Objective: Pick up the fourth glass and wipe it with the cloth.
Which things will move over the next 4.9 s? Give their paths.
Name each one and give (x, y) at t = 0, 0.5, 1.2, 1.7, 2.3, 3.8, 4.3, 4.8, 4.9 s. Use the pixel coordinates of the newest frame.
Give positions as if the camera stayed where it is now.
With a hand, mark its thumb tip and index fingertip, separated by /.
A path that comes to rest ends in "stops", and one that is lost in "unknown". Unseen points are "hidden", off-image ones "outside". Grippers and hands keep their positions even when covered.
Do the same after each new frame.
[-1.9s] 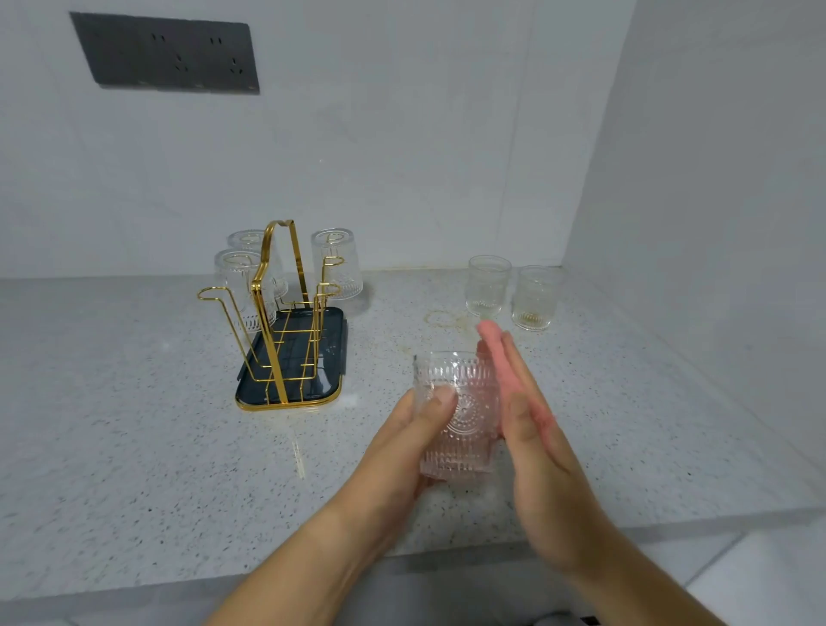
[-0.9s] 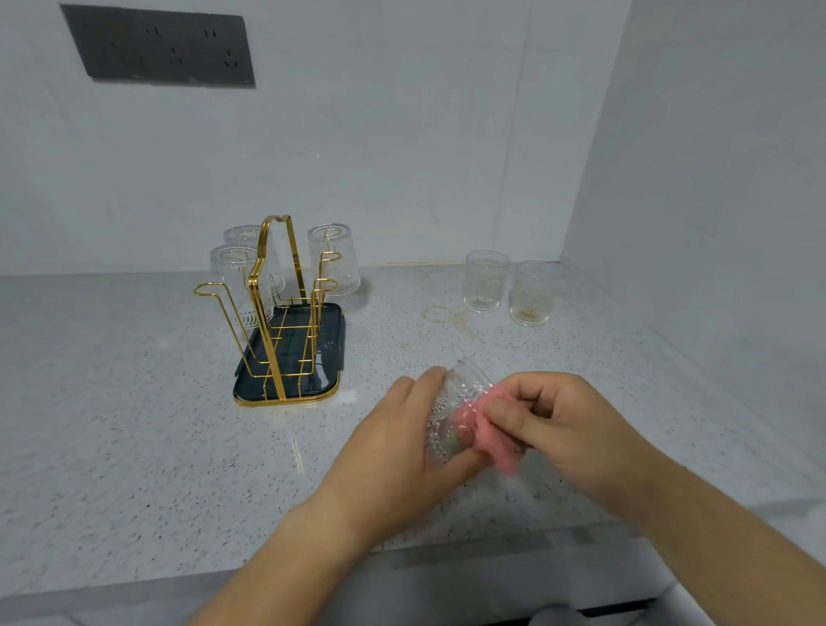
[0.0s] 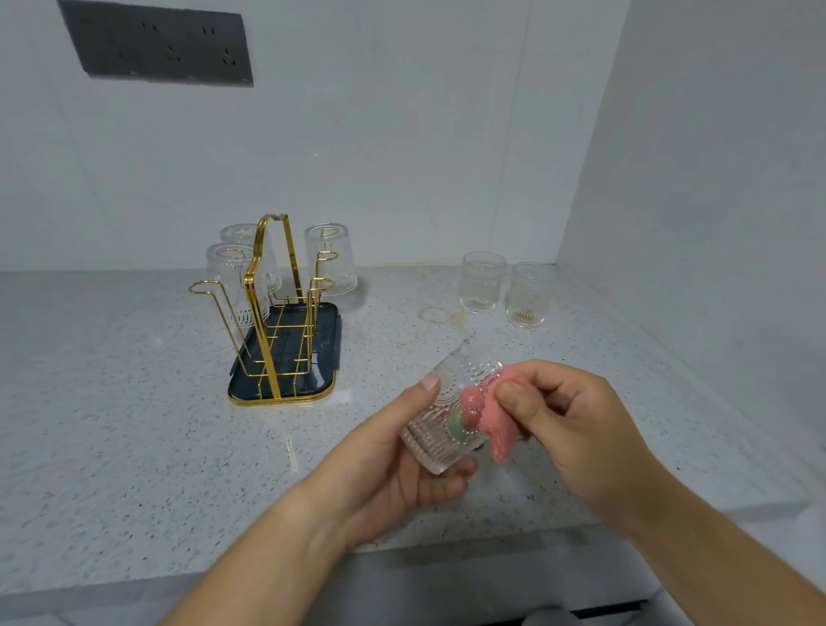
clear patterned glass: (454, 410) (455, 399) (449, 429) (432, 388) (397, 340) (414, 378) (413, 352) (405, 279) (418, 252)
pink and green cloth: (494, 412) (498, 407) (486, 420) (521, 352) (448, 373) (499, 421) (509, 443) stops
left hand: (451, 376)/(484, 402) (484, 434)/(443, 366) (477, 453)/(472, 400) (453, 424)/(419, 359) (435, 339)/(422, 342) (454, 407)/(409, 358) (443, 386)/(407, 337) (425, 318)/(355, 266) (382, 257)/(327, 230)
right hand: (499, 386)/(486, 415) (506, 376)/(480, 395) (483, 391)/(477, 416) (545, 323)/(513, 331) (473, 352)/(450, 325) (502, 419)/(489, 430) (471, 353)/(446, 362) (449, 270)/(411, 273) (447, 240)/(429, 237)

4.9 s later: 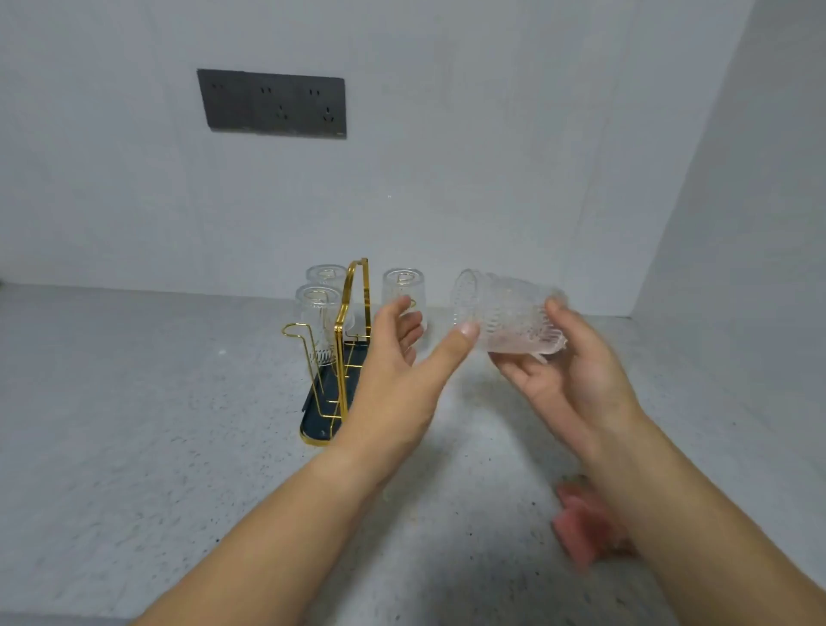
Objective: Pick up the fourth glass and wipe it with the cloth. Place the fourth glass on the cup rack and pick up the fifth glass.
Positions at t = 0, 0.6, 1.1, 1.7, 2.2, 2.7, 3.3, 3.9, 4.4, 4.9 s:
clear patterned glass: (508, 314) (428, 278) (410, 303) (408, 325) stops
clear patterned glass: (607, 353) (607, 353) (607, 353) (607, 353) (607, 353) (607, 353) (610, 352) (625, 355) (511, 438) (491, 477)
pink and green cloth: (589, 523) (589, 523) (589, 523) (589, 523) (589, 523) (589, 523) (589, 523) (589, 523) (589, 523) (580, 503)
left hand: (484, 327)/(420, 288) (394, 206)/(398, 237) (390, 242)/(420, 257) (380, 262)/(383, 285) (403, 266)/(416, 263) (533, 324)/(530, 330) (597, 328)/(599, 335) (610, 330)/(613, 340) (506, 405)/(518, 406) (488, 451)/(491, 439)
right hand: (541, 304)/(518, 297) (416, 277)/(446, 239) (387, 308)/(415, 269) (384, 321)/(410, 286) (412, 323)/(436, 282) (614, 350)/(630, 333) (595, 360)/(617, 336) (615, 357)/(622, 336) (556, 436)/(544, 419) (572, 516)/(559, 510)

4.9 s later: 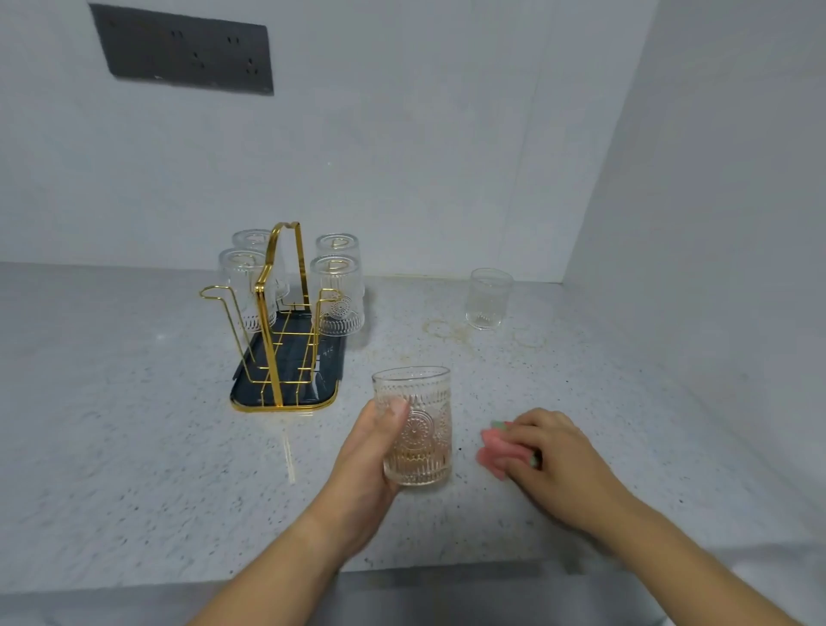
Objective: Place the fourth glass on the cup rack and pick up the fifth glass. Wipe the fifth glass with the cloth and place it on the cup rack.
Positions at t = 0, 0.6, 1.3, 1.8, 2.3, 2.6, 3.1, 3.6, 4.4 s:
clear patterned glass: (416, 426) (407, 387) (432, 404) (433, 409) (446, 416) (430, 389) (430, 386) (434, 401) (457, 437)
pink and green cloth: (506, 449) (417, 425) (465, 380) (463, 373) (484, 364) (451, 432) (450, 434) (473, 409) (470, 423)
left hand: (410, 400)/(419, 393) (405, 368)/(436, 375) (395, 371)/(440, 367) (400, 368)/(457, 369) (412, 374)/(463, 371) (431, 363)/(423, 368) (433, 357)/(425, 371) (432, 373)/(436, 384) (464, 405)/(474, 420)
right hand: (493, 457)/(482, 453) (424, 440)/(439, 373) (461, 385)/(488, 328) (462, 380)/(490, 319) (483, 376)/(504, 324) (441, 456)/(476, 377) (446, 446)/(476, 379) (475, 416)/(482, 356) (457, 457)/(438, 452)

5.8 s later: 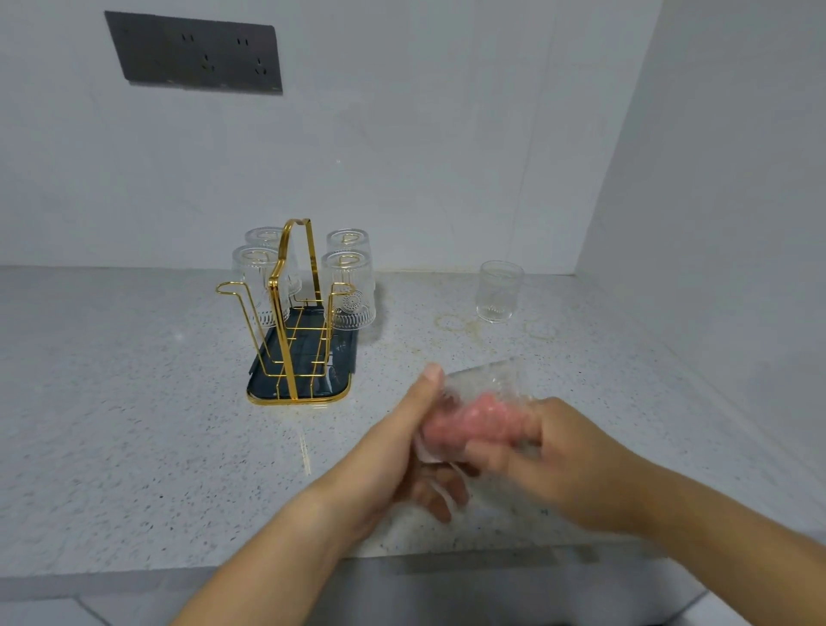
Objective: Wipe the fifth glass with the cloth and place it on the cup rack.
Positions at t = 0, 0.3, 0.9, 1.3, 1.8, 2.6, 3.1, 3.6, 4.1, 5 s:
clear patterned glass: (472, 413) (468, 423) (460, 416) (459, 426) (455, 427) (443, 404) (450, 394) (460, 397) stops
pink and green cloth: (478, 425) (465, 430) (470, 410) (462, 444) (458, 441) (477, 406) (492, 384) (505, 398) (495, 390) (496, 389)
left hand: (442, 357)/(494, 441) (437, 372)/(434, 419) (445, 378)/(437, 413) (435, 371)/(473, 458) (429, 382)/(453, 446) (409, 357)/(437, 397) (474, 423)/(427, 376) (496, 429)/(446, 387) (423, 351)/(469, 399) (467, 441)/(448, 357)
right hand: (457, 443)/(430, 445) (447, 459)/(424, 457) (452, 424)/(418, 428) (444, 472)/(420, 470) (453, 451)/(438, 462) (491, 410)/(487, 406) (498, 365)/(482, 407) (517, 383)/(481, 399) (505, 382)/(480, 400) (506, 368)/(471, 384)

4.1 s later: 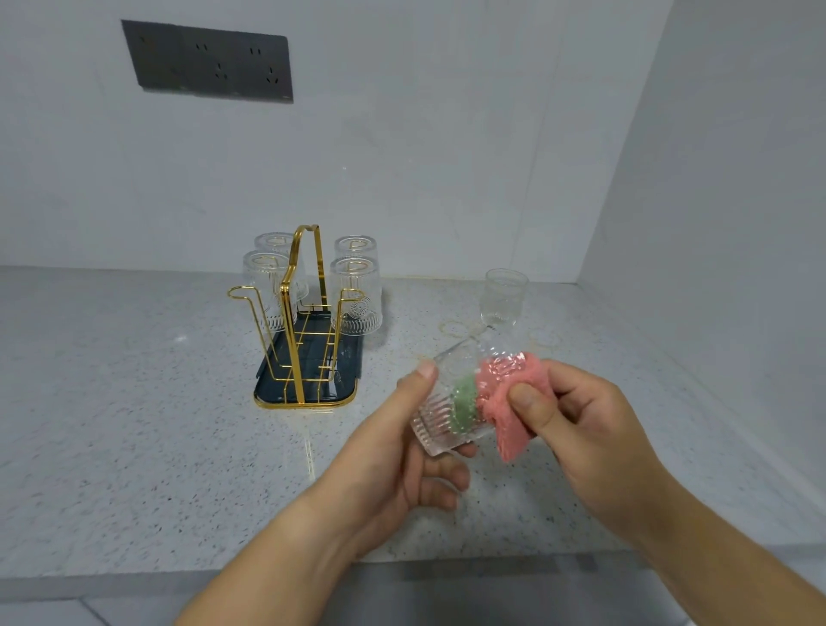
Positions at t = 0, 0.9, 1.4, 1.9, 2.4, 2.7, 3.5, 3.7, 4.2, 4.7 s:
clear patterned glass: (470, 394) (470, 397) (464, 413) (422, 378) (427, 363) (448, 375) (436, 378) (435, 374) (424, 400) (411, 376)
pink and green cloth: (506, 398) (504, 396) (493, 416) (502, 384) (470, 423) (511, 365) (489, 430) (490, 440) (524, 423) hidden
left hand: (435, 358)/(479, 405) (476, 448)/(459, 364) (496, 451)/(475, 368) (443, 377)/(439, 350) (452, 357)/(455, 346) (480, 392)/(473, 362) (479, 392)/(477, 397) (484, 394)/(457, 385) (470, 419)/(428, 378) (454, 402)/(417, 358)
right hand: (517, 390)/(491, 407) (517, 376)/(482, 391) (498, 394)/(478, 415) (527, 374)/(482, 399) (485, 382)/(431, 389) (528, 357)/(463, 347) (497, 399)/(456, 386) (495, 399)/(449, 384) (516, 423)/(517, 414) (496, 375)/(472, 379)

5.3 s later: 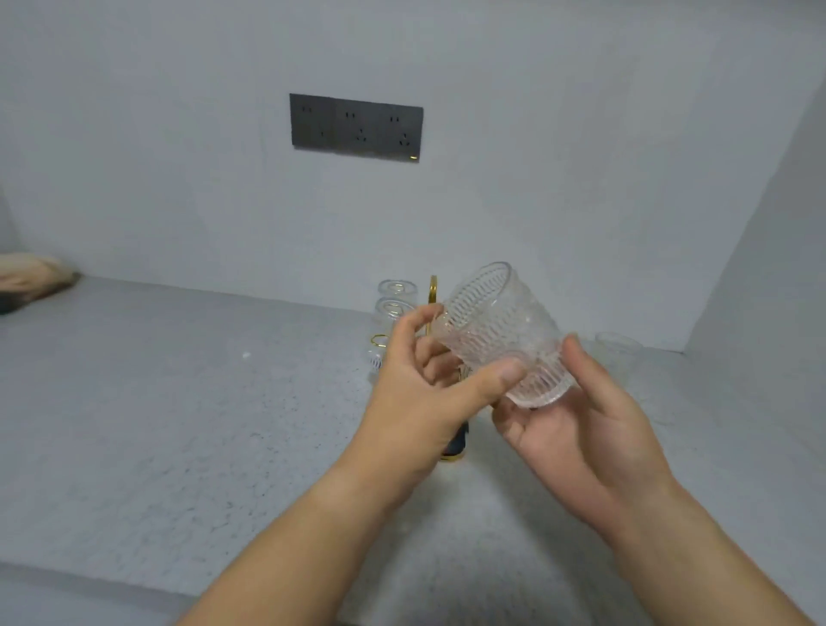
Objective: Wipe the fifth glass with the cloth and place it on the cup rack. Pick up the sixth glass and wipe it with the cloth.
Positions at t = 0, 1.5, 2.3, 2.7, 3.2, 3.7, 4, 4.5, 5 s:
clear patterned glass: (506, 336) (385, 362) (381, 370) (374, 370) stops
clear patterned glass: (616, 355) (616, 355) (616, 355) (616, 355) (616, 355) (616, 355) (612, 362) (638, 356) (571, 443)
left hand: (524, 383)/(462, 309) (331, 322)/(376, 335) (335, 347)/(372, 346) (340, 343)/(348, 331) (545, 386)/(542, 394) (604, 372)/(573, 357) (623, 359)/(585, 345) (640, 356)/(622, 340) (552, 420)/(584, 420)
right hand: (559, 338)/(499, 325) (353, 343)/(375, 297) (347, 358)/(371, 315) (395, 344)/(409, 298) (627, 386)/(628, 387) (619, 385)/(646, 365) (602, 374)/(628, 353) (635, 361)/(641, 345) (639, 483)/(625, 435)

